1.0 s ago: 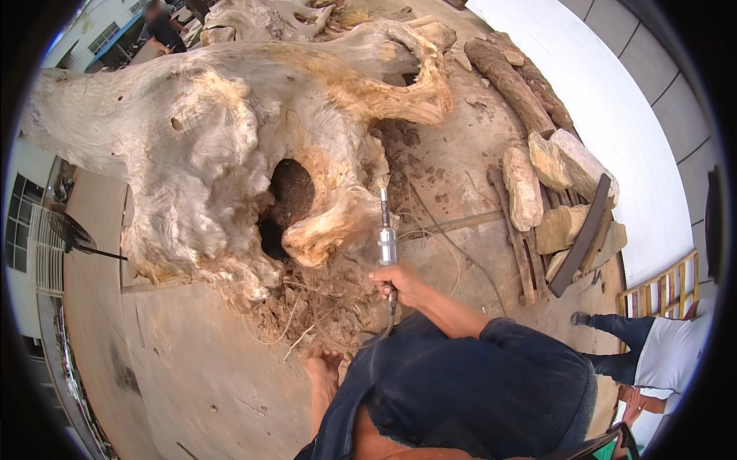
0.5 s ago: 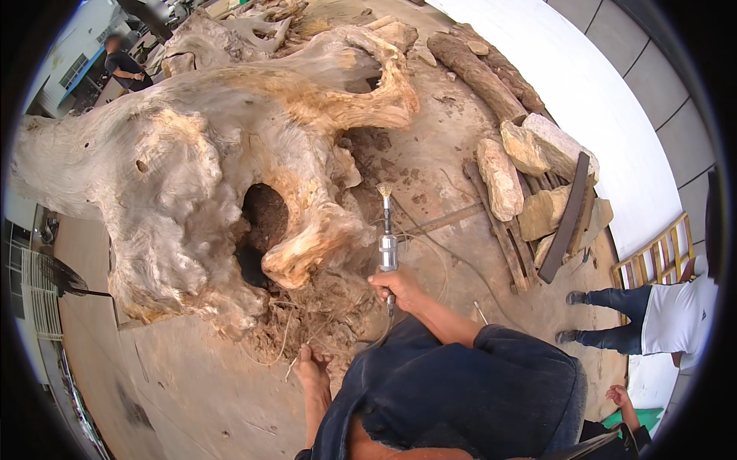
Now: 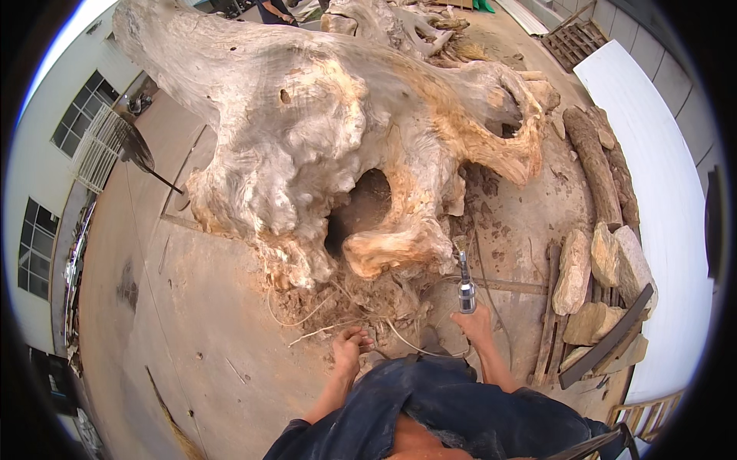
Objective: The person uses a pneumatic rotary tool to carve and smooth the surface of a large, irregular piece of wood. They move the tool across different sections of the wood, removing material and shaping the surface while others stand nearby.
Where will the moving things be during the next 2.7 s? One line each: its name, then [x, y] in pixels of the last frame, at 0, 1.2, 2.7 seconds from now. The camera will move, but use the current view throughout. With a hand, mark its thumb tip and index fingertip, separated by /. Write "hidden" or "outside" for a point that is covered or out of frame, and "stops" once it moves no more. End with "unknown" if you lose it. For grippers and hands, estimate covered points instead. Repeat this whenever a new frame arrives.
silver pneumatic rotary tool: [466, 294] [428, 311] [409, 318]
left hand: [359, 335]/[362, 331] [349, 361]/[352, 359] [338, 387]/[342, 384]
right hand: [453, 315]/[460, 315] [421, 336]/[428, 333] [403, 342]/[409, 343]

